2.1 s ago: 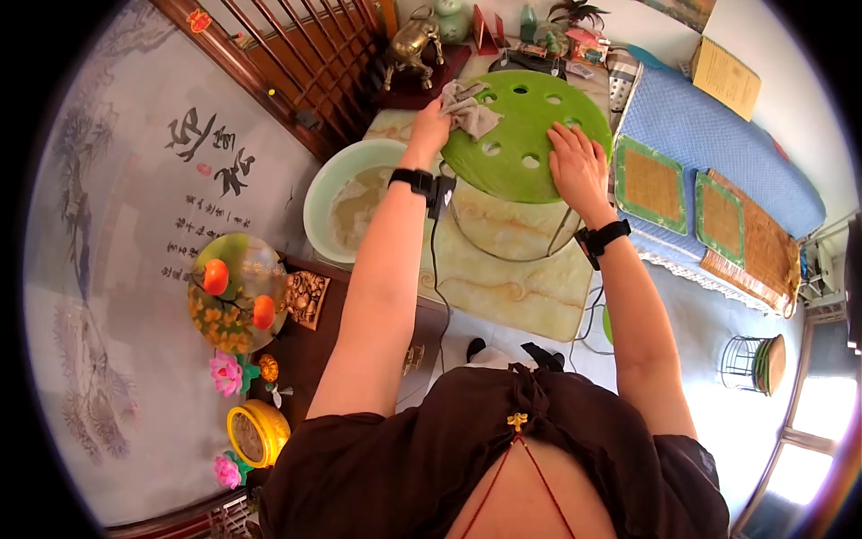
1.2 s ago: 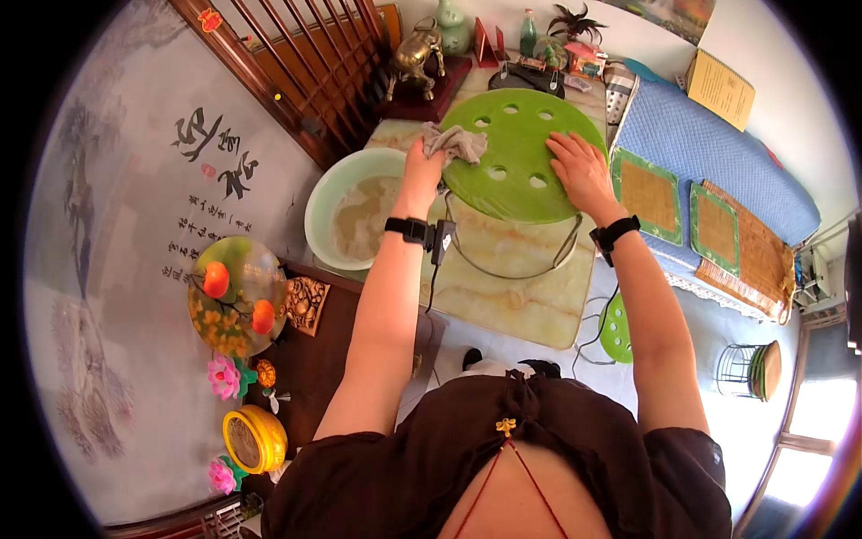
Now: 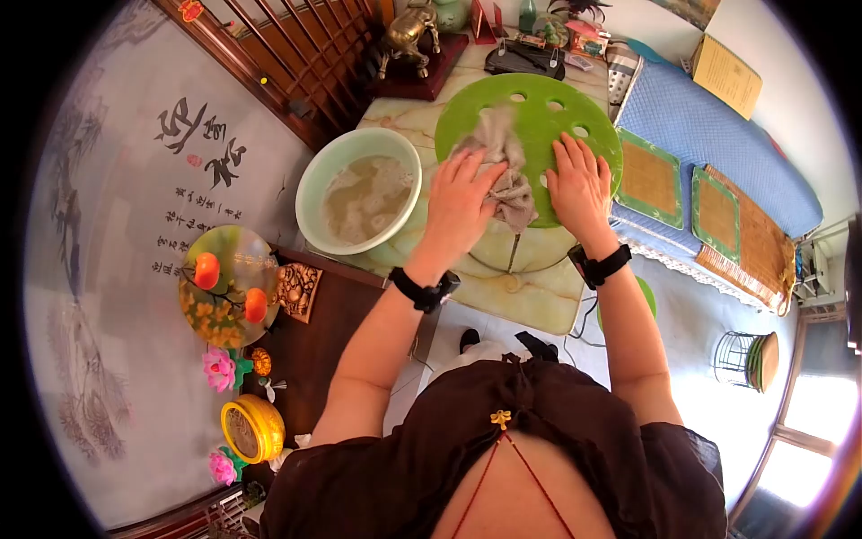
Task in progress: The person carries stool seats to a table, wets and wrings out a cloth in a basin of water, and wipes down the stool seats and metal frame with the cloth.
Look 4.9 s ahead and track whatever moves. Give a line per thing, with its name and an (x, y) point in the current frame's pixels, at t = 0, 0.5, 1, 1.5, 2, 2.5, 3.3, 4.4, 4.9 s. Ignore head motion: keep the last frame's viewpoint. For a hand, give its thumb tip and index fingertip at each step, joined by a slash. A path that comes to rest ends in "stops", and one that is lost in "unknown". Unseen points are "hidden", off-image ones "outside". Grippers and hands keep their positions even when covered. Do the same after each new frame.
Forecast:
grey cleaning cloth: (500, 164) (486, 157) (491, 135) (508, 159) (526, 181) (519, 175) (537, 180) (512, 144) (529, 122)
left hand: (476, 187)/(489, 151) (500, 189)/(505, 155) (473, 145)/(473, 114) (483, 173)/(486, 137) (534, 213)/(539, 177) (524, 208)/(529, 174) (528, 212)/(542, 177) (505, 175)/(516, 147) (510, 128)/(516, 104)
right hand: (553, 168)/(559, 138) (554, 169)/(559, 139) (559, 167)/(560, 141) (560, 170)/(560, 144) (568, 175)/(563, 148) (571, 168)/(563, 148) (571, 171)/(563, 148) (574, 174)/(566, 150) (581, 166)/(572, 149)

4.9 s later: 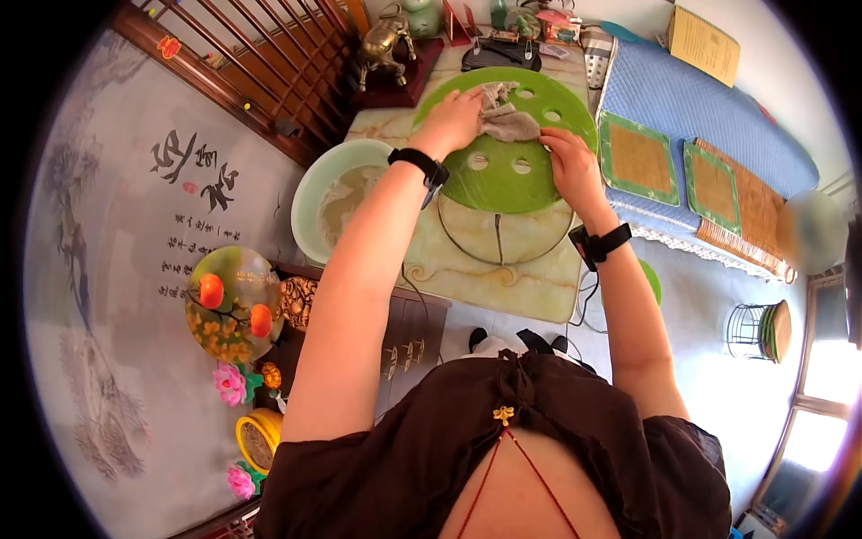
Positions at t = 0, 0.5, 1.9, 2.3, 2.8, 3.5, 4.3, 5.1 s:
grey cleaning cloth: (501, 115) (524, 147) (517, 117) (520, 158) (490, 131) (502, 156) (484, 177) (475, 196)
left hand: (482, 123)/(487, 99) (506, 149)/(517, 130) (494, 120)/(501, 107) (510, 187)/(524, 157) (487, 158)/(486, 141) (499, 192)/(497, 156) (482, 209)/(464, 169) (488, 209)/(464, 188)
right hand: (554, 150)/(543, 135) (561, 142)/(552, 132) (564, 146)/(557, 128) (564, 149)/(557, 130) (564, 145)/(555, 126) (573, 123)/(557, 113) (538, 135)/(530, 121) (518, 142)/(511, 124)

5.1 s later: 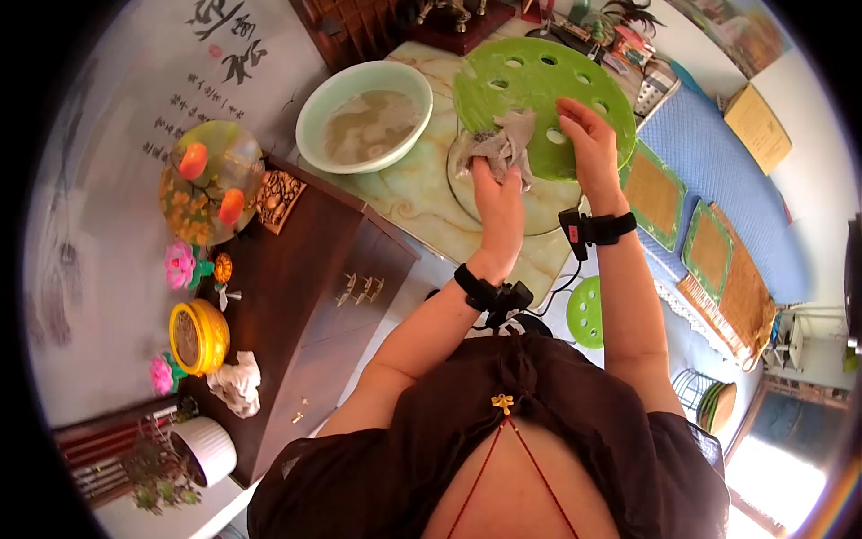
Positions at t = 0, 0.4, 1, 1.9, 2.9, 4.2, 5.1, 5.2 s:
grey cleaning cloth: (501, 146) (500, 147) (490, 80) (525, 104) (499, 93) (504, 127) (514, 114) (516, 112)
left hand: (510, 162)/(493, 135) (493, 161)/(478, 143) (469, 81)/(467, 61) (523, 110)/(538, 102) (474, 78)/(474, 60) (515, 161)/(489, 129) (499, 132)/(500, 98) (496, 118)/(499, 86)
right hand: (563, 115)/(561, 97) (556, 116)/(554, 97) (559, 119)/(558, 101) (558, 127)/(559, 111) (609, 139)/(608, 119) (575, 148)/(571, 122) stops

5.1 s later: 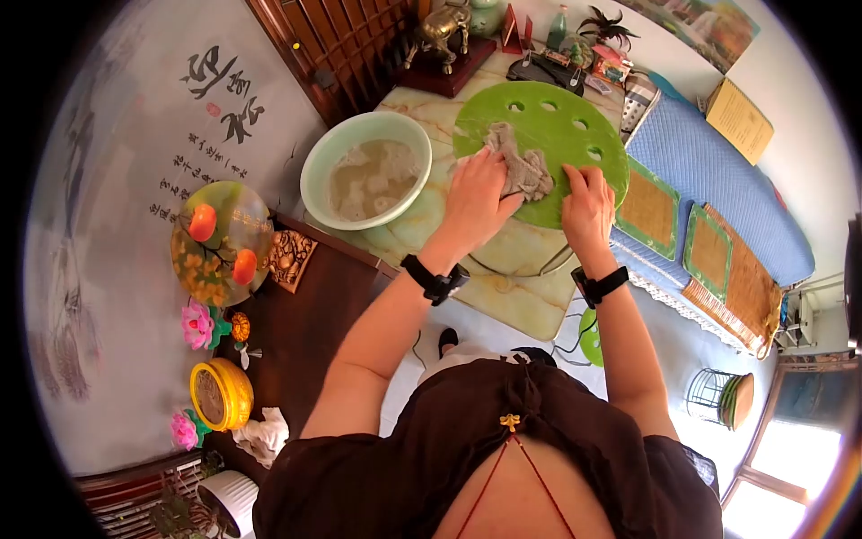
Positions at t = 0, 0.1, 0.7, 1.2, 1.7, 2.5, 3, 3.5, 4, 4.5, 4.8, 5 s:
grey cleaning cloth: (516, 164) (517, 161) (517, 167) (547, 149) (535, 143) (573, 164) (525, 140) (501, 129) (493, 160) (479, 122) (481, 133) (486, 138)
left hand: (503, 183)/(501, 150) (498, 168)/(498, 137) (518, 174)/(526, 150) (542, 159)/(543, 142) (523, 148)/(520, 126) (572, 171)/(576, 161) (510, 129)/(526, 120) (477, 123)/(491, 107) (485, 188)/(496, 169) (470, 114)/(466, 102) (467, 131)/(464, 116) (480, 154)/(482, 137)
right hand: (574, 191)/(568, 164) (574, 190)/(568, 163) (560, 184)/(568, 161) (574, 185)/(583, 152) (578, 187)/(586, 151) (601, 191)/(604, 159) (589, 185)/(591, 160) (549, 184)/(570, 161) (547, 182)/(565, 159) (548, 171)/(563, 149) (562, 159)/(565, 134) (561, 154)/(561, 128)

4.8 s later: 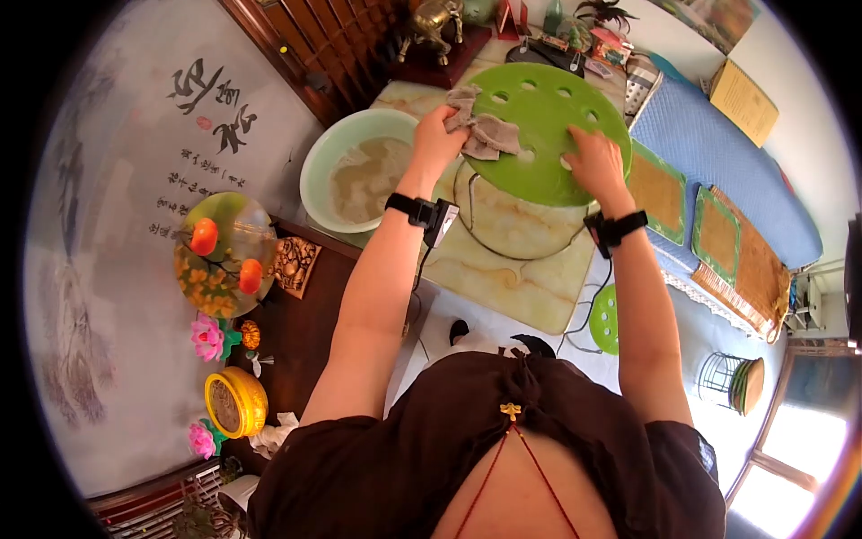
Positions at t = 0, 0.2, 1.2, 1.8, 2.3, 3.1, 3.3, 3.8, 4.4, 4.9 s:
grey cleaning cloth: (481, 128) (486, 135) (555, 165) (477, 119) (486, 144) (497, 155) (495, 152) (510, 155) (532, 173) (548, 181)
left hand: (466, 126)/(462, 111) (480, 151)/(481, 134) (550, 196)/(563, 185) (470, 139)/(458, 124) (469, 143)/(455, 126) (482, 159)/(468, 140) (491, 165)/(480, 142) (491, 166)/(502, 150) (506, 195)/(524, 178) (531, 208)/(558, 199)
right hand: (566, 152)/(568, 125) (565, 146)/(564, 119) (574, 148)/(567, 121) (576, 147)/(570, 120) (577, 146)/(569, 121) (602, 150)/(593, 126) (590, 164)/(597, 143) (599, 166)/(595, 145) stops

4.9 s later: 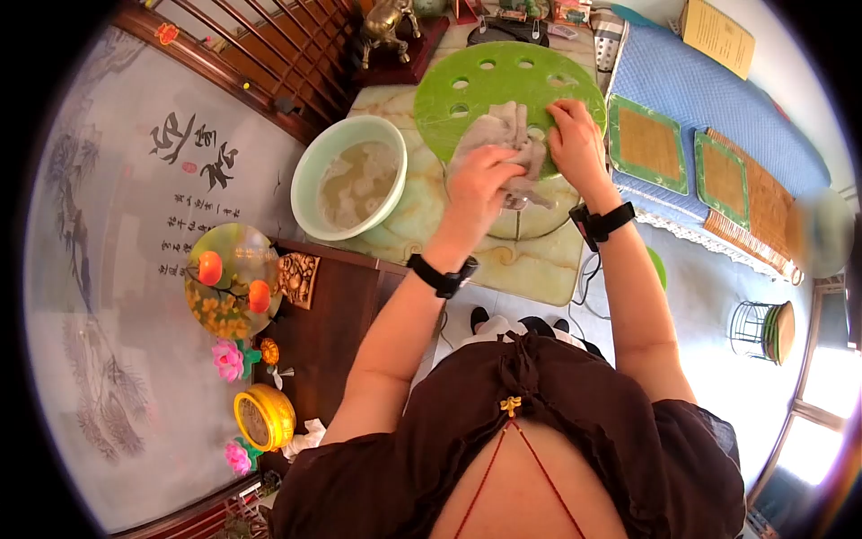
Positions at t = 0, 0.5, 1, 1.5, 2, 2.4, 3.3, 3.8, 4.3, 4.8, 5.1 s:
grey cleaning cloth: (502, 148) (519, 156) (486, 115) (493, 116) (493, 118) (496, 129) (508, 134) (501, 129) (508, 127) (442, 111) (476, 128)
left hand: (492, 180)/(515, 164) (504, 179)/(522, 164) (485, 118)/(499, 97) (487, 116)/(506, 101) (483, 119)/(504, 105) (488, 127)/(512, 110) (486, 136)/(512, 121) (489, 127)/(510, 114) (496, 150)/(519, 134) (433, 126)/(445, 104) (465, 150)/(478, 123)
right hand: (557, 124)/(551, 105) (556, 125)/(551, 105) (559, 127)/(553, 107) (557, 127)/(553, 108) (559, 128)/(553, 107) (560, 127)/(553, 105) (575, 98)/(558, 83) (572, 99)/(556, 83) (568, 98)/(555, 85) (565, 100)/(552, 85) (561, 100)/(549, 85)

